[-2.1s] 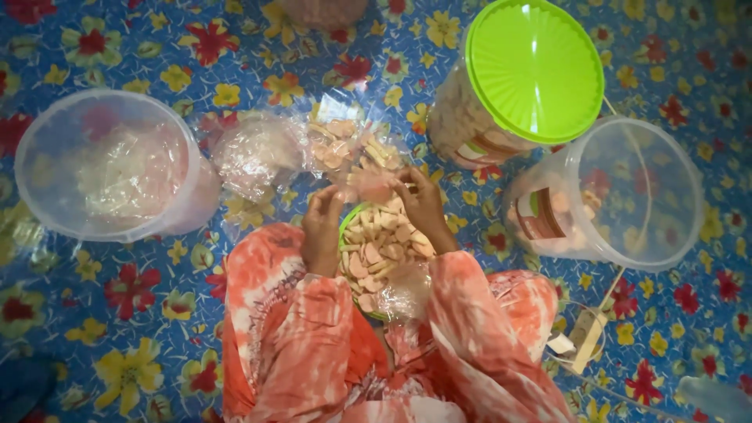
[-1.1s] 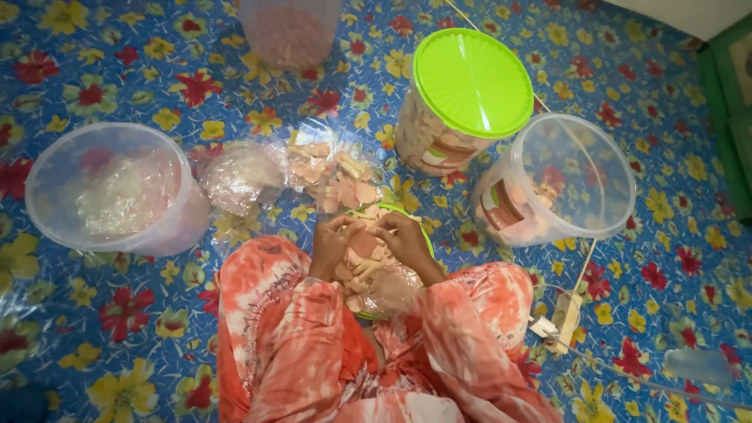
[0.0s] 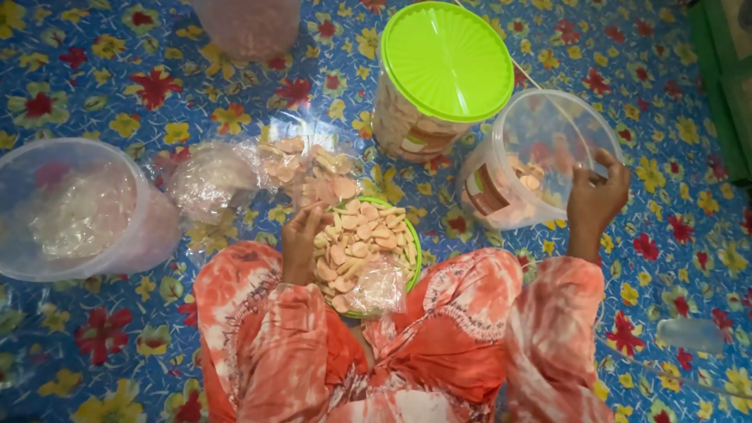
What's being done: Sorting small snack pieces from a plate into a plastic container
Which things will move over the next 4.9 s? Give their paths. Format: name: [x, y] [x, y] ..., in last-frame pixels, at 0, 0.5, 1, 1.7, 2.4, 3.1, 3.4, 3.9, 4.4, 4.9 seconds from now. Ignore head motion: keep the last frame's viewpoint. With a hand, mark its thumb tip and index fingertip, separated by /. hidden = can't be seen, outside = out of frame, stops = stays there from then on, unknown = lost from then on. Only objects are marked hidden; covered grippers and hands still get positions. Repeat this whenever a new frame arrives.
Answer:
small clear snack packet: [331, 188] [331, 188] [311, 190] [323, 191] [340, 239] [426, 179] [530, 181] hidden hidden hidden
small clear snack packet: hidden hidden hidden hidden [322, 192] [322, 192] [322, 192] [322, 192] [305, 194] [310, 192]
left hand: [319, 210]/[326, 204] [277, 208]/[282, 202] [273, 207]/[277, 199] [310, 202]/[299, 192] [336, 225]/[333, 224] [315, 218]/[320, 216] [321, 216]/[325, 212] [279, 212]/[273, 205] stops
right hand: [581, 164]/[596, 152] [411, 176]/[410, 171] [327, 191]/[309, 169] [340, 186]/[342, 182] [342, 228]/[346, 224] [451, 184]/[449, 181] [564, 166]/[584, 153] [434, 171]/[440, 159] [322, 191]/[303, 178] [328, 194]/[314, 178]

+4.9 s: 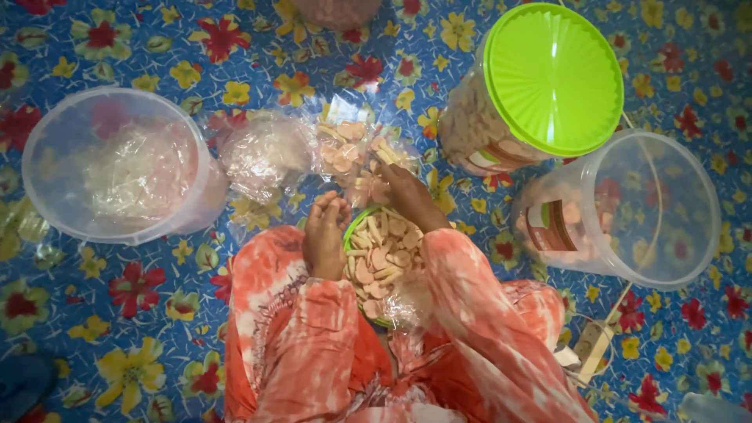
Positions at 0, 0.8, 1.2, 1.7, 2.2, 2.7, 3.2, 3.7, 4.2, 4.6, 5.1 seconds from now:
small clear snack packet: [368, 187] [386, 217] [391, 248] [414, 249] [644, 220] hidden hidden hidden hidden hidden hidden
small clear snack packet: hidden hidden [377, 195] [377, 195] [377, 195] [377, 195] [377, 194] [393, 223] [405, 246] [412, 245] [413, 243]
left hand: [335, 201]/[332, 193] [381, 219]/[380, 213] [392, 233]/[390, 231] [393, 233]/[400, 235] [353, 208]/[355, 203] [354, 210]/[348, 198] [357, 209]/[355, 200] [370, 220]/[361, 209] [391, 237]/[382, 217] [390, 238]/[389, 219] [403, 236]/[399, 219]
right hand: [385, 194]/[376, 174] [397, 215]/[398, 209] [395, 237]/[399, 233] [435, 245]/[436, 242] [670, 224]/[699, 213] [581, 225]/[592, 213] [465, 242]/[464, 234] [429, 252]/[431, 234] [422, 239]/[428, 224] [444, 236]/[445, 232] [440, 239]/[440, 235]

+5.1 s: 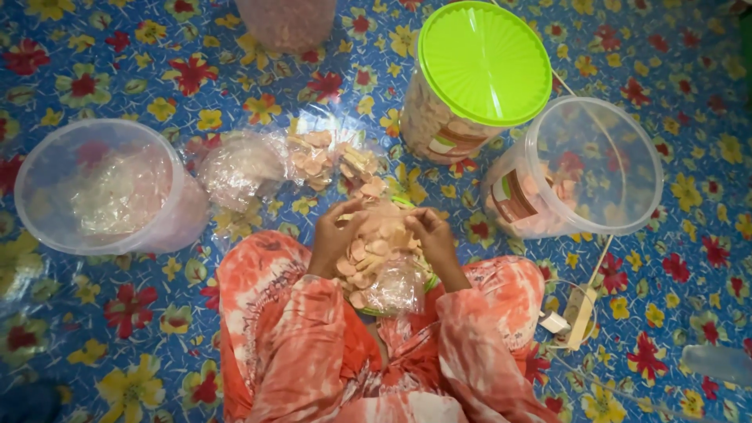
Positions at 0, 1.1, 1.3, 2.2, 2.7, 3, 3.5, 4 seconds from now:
small clear snack packet: [382, 224] [376, 236] [379, 239] [573, 184] hidden hidden hidden hidden
left hand: [370, 218]/[365, 204] [372, 221]/[371, 225] [371, 219]/[375, 226] [329, 203]/[332, 197] [345, 223]/[331, 206] [344, 223]/[338, 207] [368, 222]/[367, 214] [374, 225]/[371, 220]
right hand: [407, 219]/[408, 216] [392, 229]/[394, 227] [395, 231]/[398, 230] [615, 192]/[628, 177] [458, 199]/[459, 192] [399, 223]/[395, 210] [380, 225]/[381, 203] [379, 226]/[380, 224]

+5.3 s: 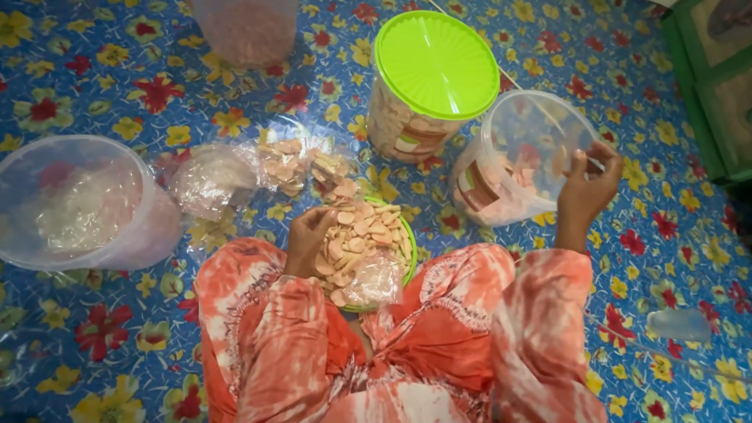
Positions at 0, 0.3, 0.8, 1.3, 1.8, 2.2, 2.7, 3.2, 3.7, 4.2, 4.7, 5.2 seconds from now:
small clear snack packet: [342, 189] [342, 189] [342, 189] [343, 189] [343, 208] [348, 213] [355, 228] [364, 230] [349, 224] [353, 223] [365, 213] [530, 157]
left hand: [334, 213]/[337, 214] [318, 208]/[318, 202] [316, 208]/[315, 202] [314, 204]/[315, 197] [335, 210]/[319, 187] [344, 221]/[336, 197] [342, 222]/[341, 216] [352, 226]/[349, 212] [350, 222]/[349, 222] [340, 214]/[338, 218] [326, 201]/[336, 199] [322, 207]/[325, 201]
right hand: [580, 154]/[595, 146] [531, 165]/[539, 160] [377, 206]/[372, 194] [358, 198]/[355, 195] [358, 202]/[360, 201] [357, 216]/[361, 213] [381, 214]/[382, 215] [377, 227]/[381, 225] [354, 228]/[353, 222] [356, 229]/[360, 229] [389, 209]/[391, 209] [544, 156]/[564, 133]

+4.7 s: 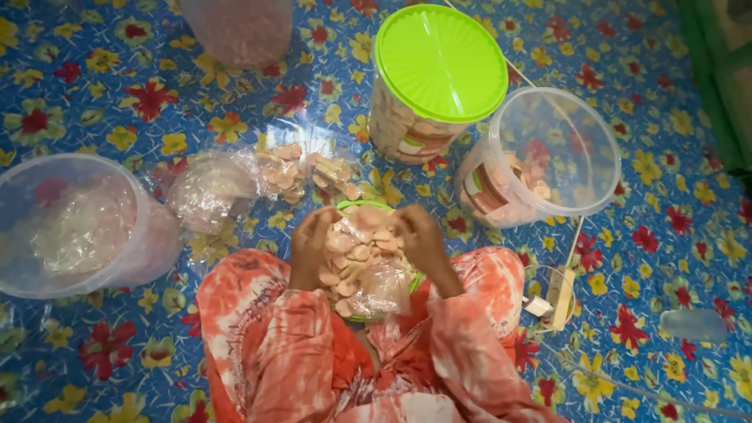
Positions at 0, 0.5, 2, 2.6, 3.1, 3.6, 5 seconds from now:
small clear snack packet: [368, 223] [542, 162] hidden hidden hidden hidden hidden
left hand: [327, 214]/[337, 211] [323, 218]/[327, 211] [304, 244]/[308, 234] [301, 242]/[304, 233] [301, 243]/[306, 236] [309, 245]/[307, 234] [347, 228]/[345, 222]
right hand: [393, 220]/[395, 219] [555, 159]/[577, 135] unknown

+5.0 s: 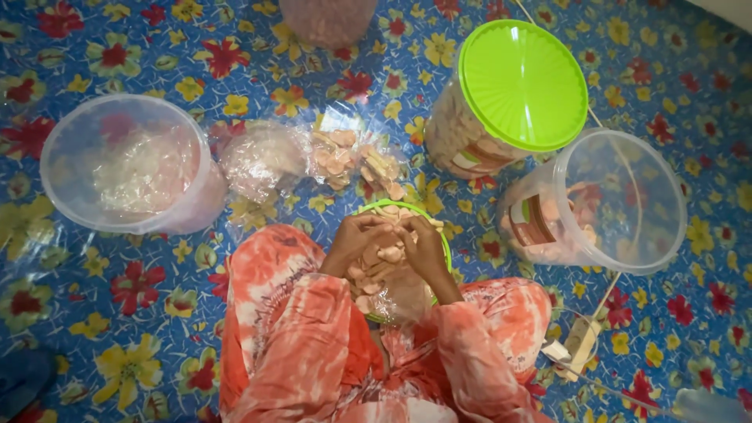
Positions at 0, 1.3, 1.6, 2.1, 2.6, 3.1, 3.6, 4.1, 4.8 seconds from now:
small clear snack packet: [387, 239] [570, 207] [601, 224] hidden hidden hidden hidden hidden hidden
small clear snack packet: hidden hidden hidden [333, 164] [333, 164] [333, 164] [336, 166] [370, 172] [378, 208]
left hand: [392, 227]/[391, 221] [375, 220]/[380, 215] [376, 223]/[380, 219] [340, 204]/[345, 200] [307, 192]/[311, 187] [295, 191]/[301, 185] [303, 190]/[310, 186] [310, 186]/[316, 184] [375, 208]/[368, 189]
right hand: [395, 229]/[398, 227] [586, 218]/[592, 216] [631, 225]/[654, 209] [492, 216]/[492, 211] [389, 196]/[385, 183] [319, 173]/[304, 155] [338, 176]/[327, 163] [363, 178]/[373, 156] [388, 205]/[393, 198]

